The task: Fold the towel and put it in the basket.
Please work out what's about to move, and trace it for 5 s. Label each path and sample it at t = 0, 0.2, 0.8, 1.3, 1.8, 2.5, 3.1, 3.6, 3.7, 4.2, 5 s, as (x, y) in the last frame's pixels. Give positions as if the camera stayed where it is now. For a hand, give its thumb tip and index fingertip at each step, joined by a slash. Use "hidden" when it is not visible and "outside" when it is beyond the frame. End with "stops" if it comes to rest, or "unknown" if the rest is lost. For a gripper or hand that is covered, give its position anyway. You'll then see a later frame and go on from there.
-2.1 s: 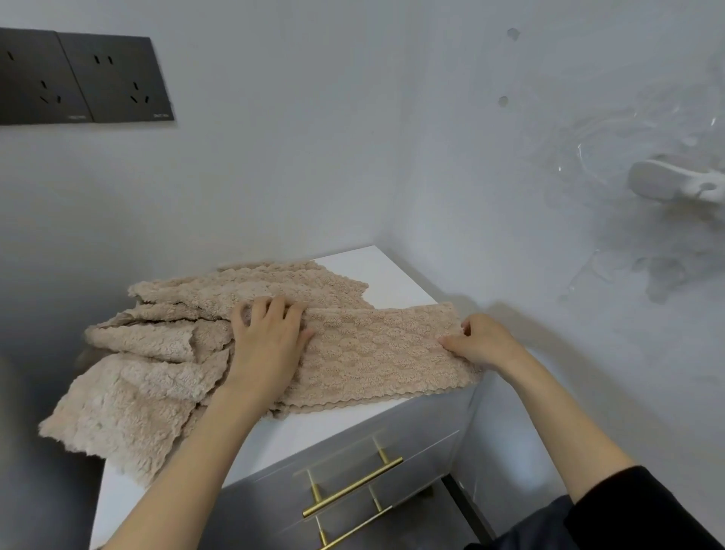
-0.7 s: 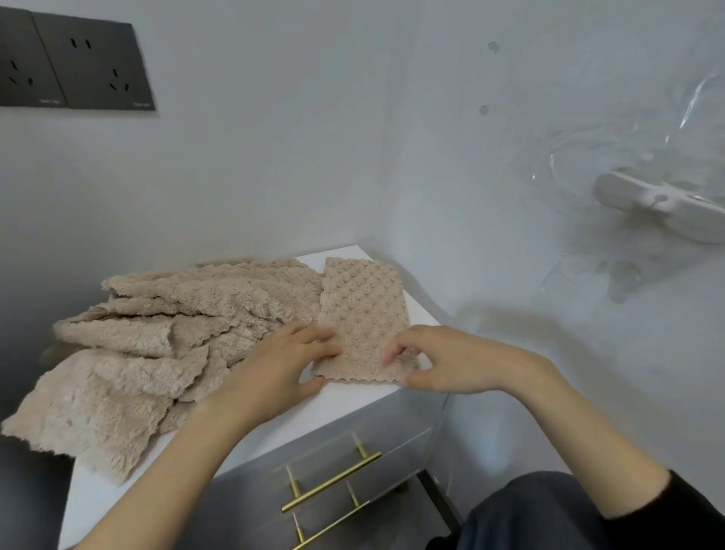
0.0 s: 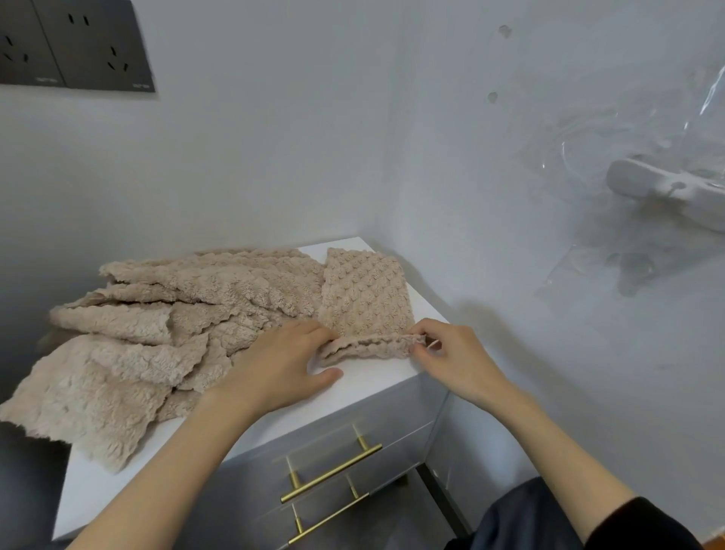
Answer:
beige textured towel: (366, 306) (368, 303) (365, 304) (368, 305) (370, 305) (370, 314) (367, 314) (371, 312) (373, 319) (369, 324) (379, 324)
left hand: (345, 364)/(344, 327) (345, 338)/(337, 340) (344, 327)/(323, 359) (339, 327)/(324, 349) (347, 346)/(351, 322) (343, 330)/(324, 345) (337, 327)/(321, 330) (343, 336)/(346, 320) (343, 337)/(340, 339) (348, 330)/(332, 324) (350, 340)/(360, 330)
right hand: (414, 343)/(402, 338) (416, 336)/(409, 336) (412, 334)/(394, 313) (390, 350)/(380, 314) (422, 340)/(392, 316) (419, 325)/(418, 300) (406, 351)/(396, 313) (420, 338)/(394, 320) (422, 334)/(406, 333) (416, 328)/(396, 297) (427, 346)/(393, 311)

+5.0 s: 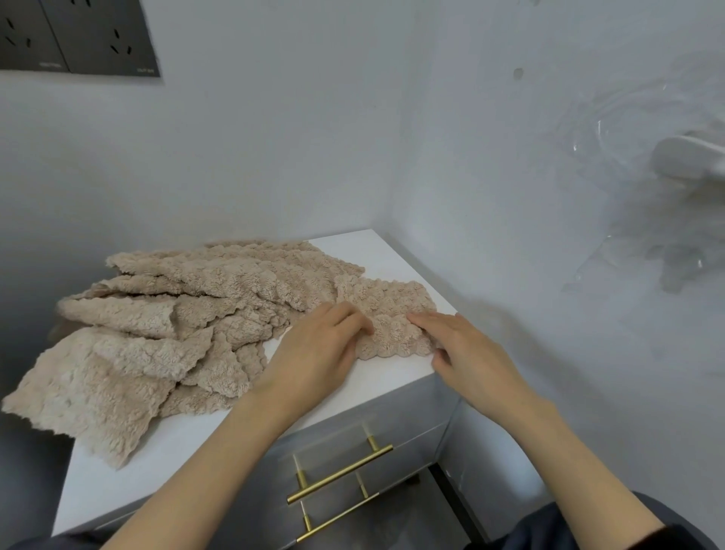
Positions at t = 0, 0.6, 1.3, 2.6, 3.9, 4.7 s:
beige textured towel: (391, 320) (401, 342) (381, 347) outside outside outside
left hand: (360, 336)/(371, 326) (362, 321)/(336, 343) (365, 325)/(335, 345) outside outside outside
right hand: (442, 344)/(407, 306) (439, 315)/(433, 317) (398, 330)/(403, 312) outside outside outside

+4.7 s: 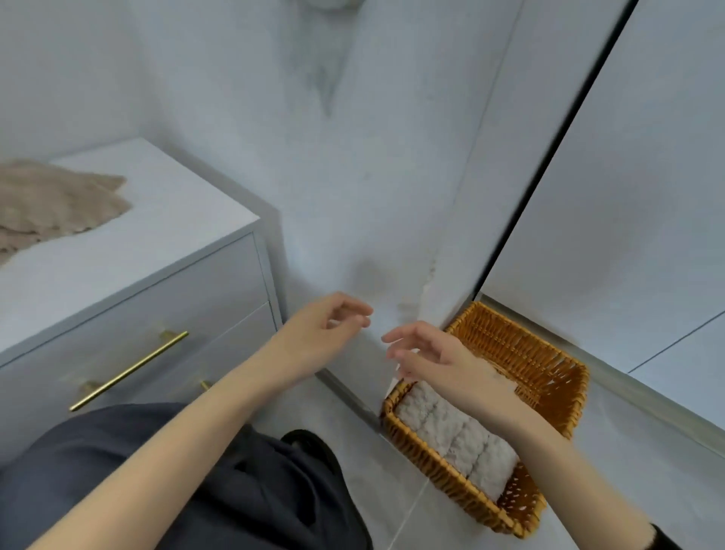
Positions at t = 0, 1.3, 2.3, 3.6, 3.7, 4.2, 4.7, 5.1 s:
beige textured towel: (54, 198) outside (90, 231) outside outside (75, 224) (86, 225) (85, 226)
left hand: (366, 311)/(379, 307) outside (73, 215)/(95, 235) outside outside outside outside outside
right hand: (394, 349)/(383, 340) (72, 212)/(68, 207) (204, 166)/(209, 151) (165, 104)/(156, 110) (153, 87)/(141, 93) (191, 180)/(187, 165) (217, 186)/(227, 196) (197, 172)/(205, 163)

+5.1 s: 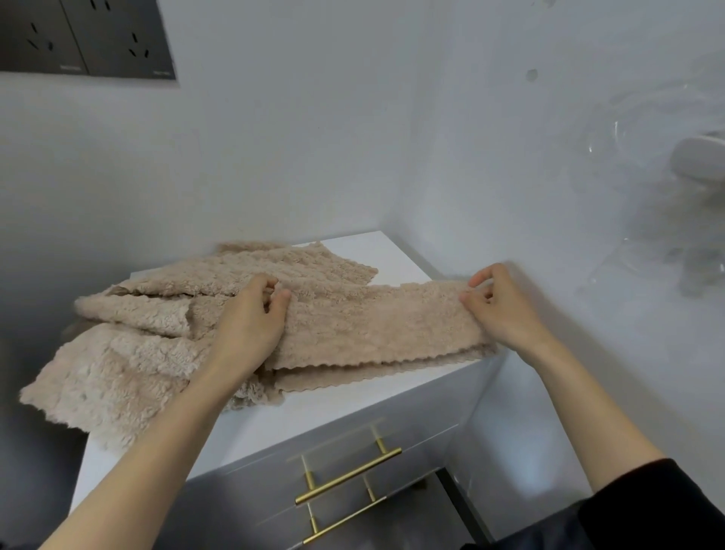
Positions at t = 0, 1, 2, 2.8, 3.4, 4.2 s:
beige textured towel: (376, 332) (381, 328) (388, 297) (388, 310) (392, 304) (392, 303)
left hand: (287, 283)/(283, 280) (352, 333)/(357, 300) (377, 335)/(381, 341) (358, 362)/(373, 335) (362, 337)/(356, 353) (356, 327)/(328, 353)
right hand: (461, 292)/(469, 285) (453, 314)/(471, 320) (408, 254)/(395, 191) (439, 386)/(420, 357) (441, 332)/(433, 331) (378, 369)/(359, 322)

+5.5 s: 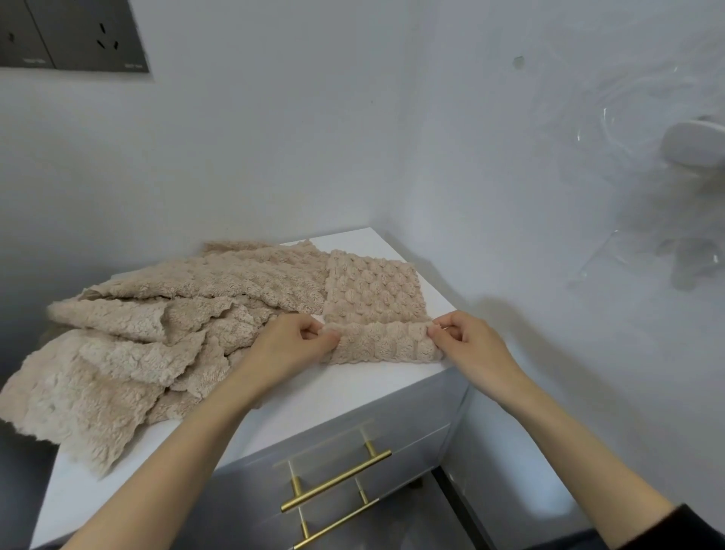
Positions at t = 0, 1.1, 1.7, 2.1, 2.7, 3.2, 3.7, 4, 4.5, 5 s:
beige textured towel: (376, 312) (376, 310) (378, 318) (377, 321) (374, 318) (375, 318) (382, 330) (379, 339) (375, 337) (373, 334)
left hand: (339, 328)/(327, 347) (342, 334)/(358, 324) (347, 328)/(316, 351) (345, 321)/(314, 344) (347, 318)/(324, 334) (347, 352)/(355, 315) (343, 320)/(309, 344) (339, 326)/(316, 340) (339, 332)/(351, 335) (344, 341)/(345, 326)
right hand: (426, 323)/(425, 333) (414, 346)/(399, 309) (426, 326)/(428, 346) (428, 319)/(422, 316) (390, 355)/(378, 326) (426, 346)/(397, 316) (424, 316)/(420, 324) (423, 328)/(427, 317) (403, 369)/(380, 339) (400, 348)/(389, 318)

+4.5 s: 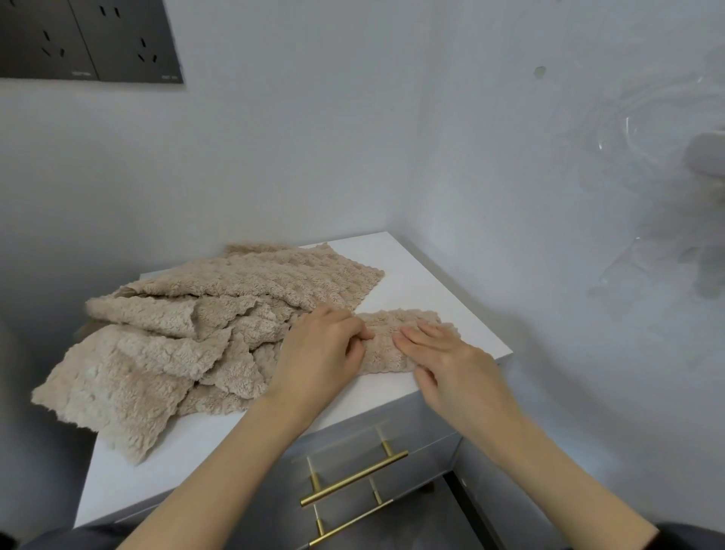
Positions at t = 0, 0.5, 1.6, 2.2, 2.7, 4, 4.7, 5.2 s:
beige textured towel: (394, 339) (393, 336) (396, 349) (469, 322) outside outside outside outside
left hand: (359, 333)/(370, 336) (364, 342)/(364, 327) (361, 344)/(337, 349) (410, 288)/(417, 284) (613, 399)/(610, 397) outside outside outside
right hand: (421, 371)/(399, 340) (419, 350)/(408, 320) (407, 346)/(417, 349) (491, 326)/(489, 322) outside/(661, 438) outside outside outside

